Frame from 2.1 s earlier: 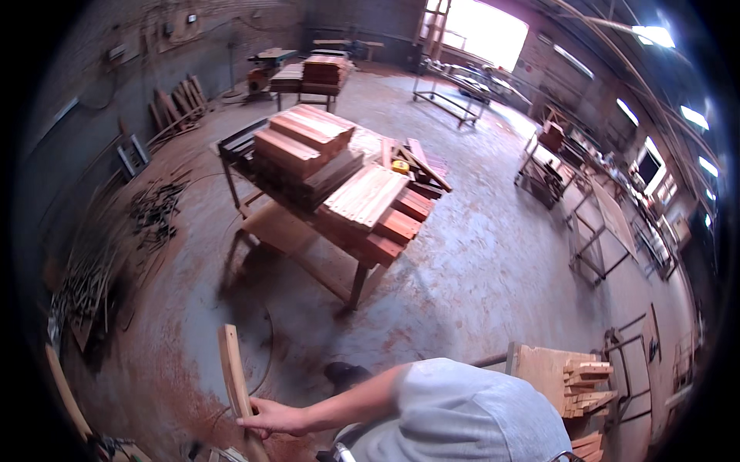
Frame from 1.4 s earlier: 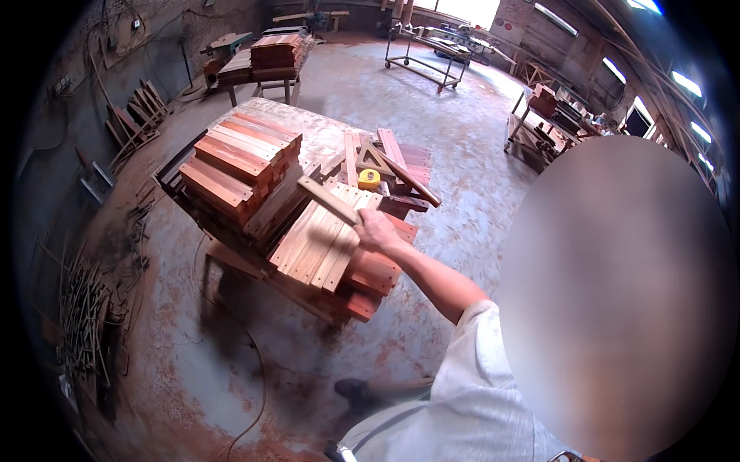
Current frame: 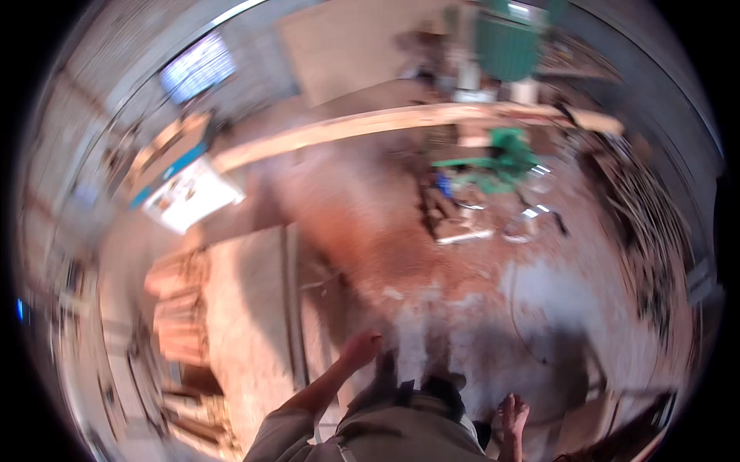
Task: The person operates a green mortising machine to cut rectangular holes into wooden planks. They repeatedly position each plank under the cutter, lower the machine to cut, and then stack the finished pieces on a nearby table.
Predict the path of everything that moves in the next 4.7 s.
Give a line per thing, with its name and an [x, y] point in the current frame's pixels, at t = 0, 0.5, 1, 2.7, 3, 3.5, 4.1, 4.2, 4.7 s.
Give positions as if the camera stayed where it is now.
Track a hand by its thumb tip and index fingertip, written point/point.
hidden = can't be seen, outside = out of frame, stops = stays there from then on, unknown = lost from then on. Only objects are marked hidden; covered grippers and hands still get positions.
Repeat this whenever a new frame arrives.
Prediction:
pale wooden plank with mortises: hidden [203, 444] [203, 444] [205, 446] [202, 454] [240, 407] [289, 379] [292, 382] [299, 381]
left hand: [381, 340]/[377, 340] [308, 421]/[310, 420] outside [209, 446]/[215, 452] [208, 459]/[209, 453] [249, 412]/[248, 404] [278, 389]/[285, 381] [264, 391]/[270, 383] [246, 395]/[250, 386]
right hand: [511, 395]/[504, 402] [469, 315]/[472, 320] [445, 347]/[449, 348] [431, 360]/[437, 362] [432, 361]/[436, 363] [357, 380]/[352, 368] [364, 391]/[348, 378] [368, 388]/[353, 376] [362, 367]/[356, 358]

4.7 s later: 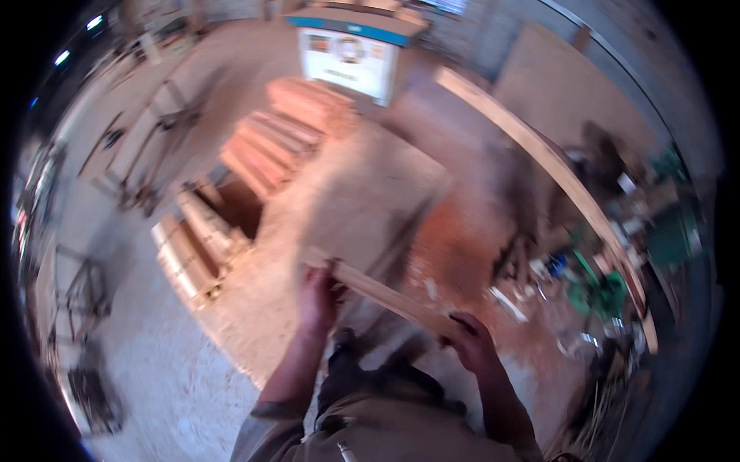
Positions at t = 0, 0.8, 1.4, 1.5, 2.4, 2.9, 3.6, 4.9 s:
pale wooden plank with mortises: [387, 297] [535, 308] [566, 398] [559, 414] [531, 447] [521, 446] [544, 427] [583, 218]
left hand: [327, 265]/[335, 261] [474, 253]/[479, 255] [575, 397]/[568, 401] [568, 415]/[560, 418] [550, 442]/[543, 442] [552, 439]/[546, 438] [587, 387]/[583, 384] [560, 184]/[561, 187]
right hand: [453, 331]/[449, 319] [559, 336]/[552, 330] [563, 405]/[564, 400] [552, 421]/[554, 418] outside outside outside outside

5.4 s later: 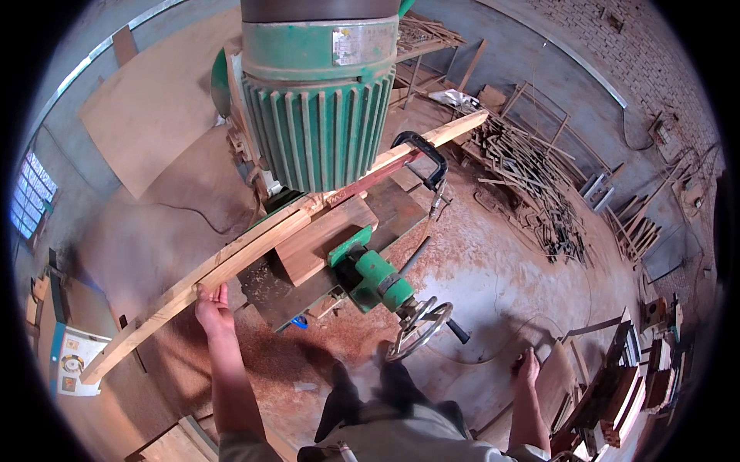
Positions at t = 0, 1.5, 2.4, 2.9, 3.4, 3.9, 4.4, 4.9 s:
pale wooden plank with mortises: [256, 248] [268, 246] [279, 242] [270, 249] stops
long green feed lever with white grip: [406, 7] hidden hidden hidden [515, 45] [512, 94] [504, 145] [489, 171]
metal vise locking lever: [414, 256] [338, 307] [348, 304] stops
left hand: [198, 286]/[204, 278] [226, 275]/[227, 273] [226, 276]/[223, 275] [222, 278]/[221, 280] [222, 275]/[222, 279] [222, 275]/[222, 280] [222, 275]/[222, 278] [221, 273]/[224, 274]
right hand: [532, 347]/[525, 353] [309, 323]/[322, 317] unknown

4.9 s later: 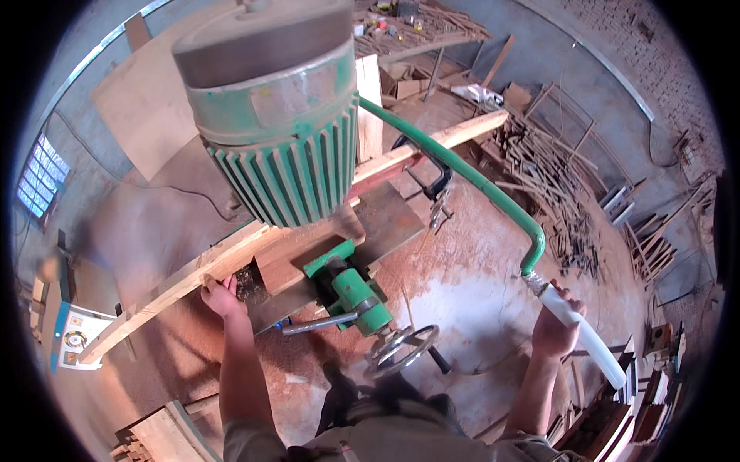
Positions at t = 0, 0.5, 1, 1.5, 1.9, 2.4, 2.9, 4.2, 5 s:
pale wooden plank with mortises: [257, 246] [268, 237] [255, 245] [214, 276] [173, 312] [245, 302] [241, 253] [256, 246] [258, 250]
long green feed lever with white grip: [491, 193] outside outside stops
metal vise locking lever: [319, 323] [319, 323] [319, 323] [319, 323] [319, 323] [319, 323] [319, 323] [397, 274] [318, 325]
left hand: [207, 272]/[212, 271] [223, 264]/[232, 264] [222, 268]/[228, 265] [177, 299]/[183, 295] [166, 326]/[155, 313] [196, 354]/[209, 346] [182, 292]/[189, 284] [209, 275]/[213, 273] [209, 282]/[209, 277]

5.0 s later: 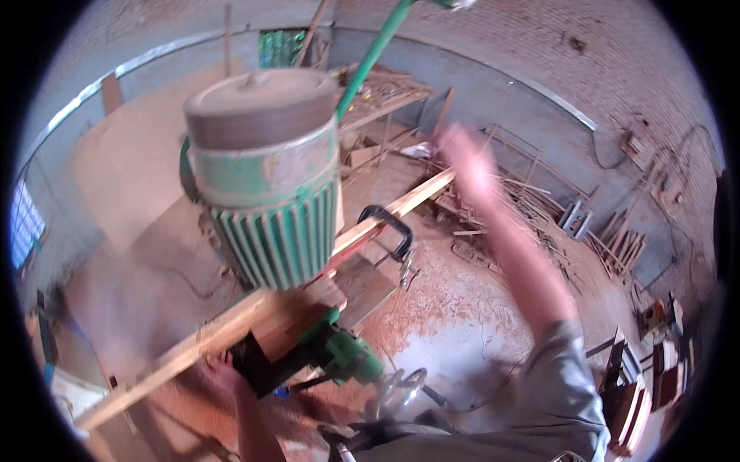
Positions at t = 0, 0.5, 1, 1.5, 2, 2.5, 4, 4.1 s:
long green feed lever with white grip: [385, 37] [422, 64] [458, 96] [466, 138] [464, 187] [458, 224] [362, 78] [362, 78]
metal vise locking lever: [312, 382] [312, 382] [312, 382] [312, 382] [312, 382] [312, 382] [376, 344] [391, 331]

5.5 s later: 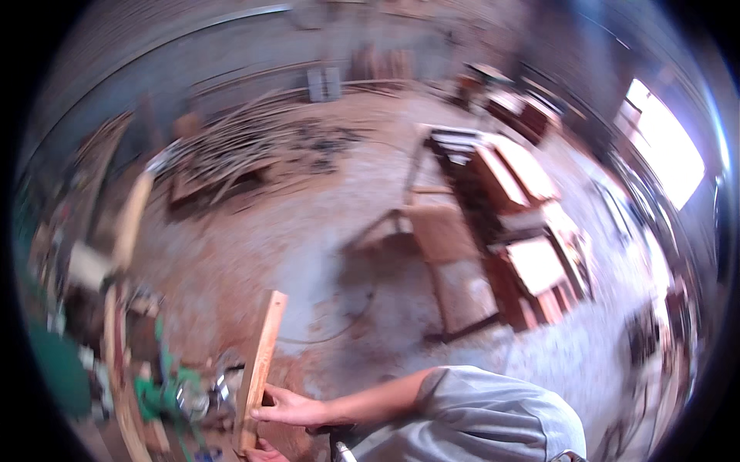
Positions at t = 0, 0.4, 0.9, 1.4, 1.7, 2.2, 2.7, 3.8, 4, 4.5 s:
pale wooden plank with mortises: [260, 370] [445, 266] [558, 258] [558, 255] hidden hidden hidden hidden hidden hidden
left hand: [253, 447]/[251, 445] [396, 360]/[392, 349] [379, 357]/[372, 348] [363, 389]/[350, 382] [365, 424]/[357, 420] outside outside unknown
right hand: [257, 408]/[249, 391] [443, 299]/[443, 288] [559, 274]/[564, 272] [562, 273]/[571, 263] [523, 249]/[523, 237] [406, 410]/[405, 409] outside outside outside [372, 379]/[376, 378]

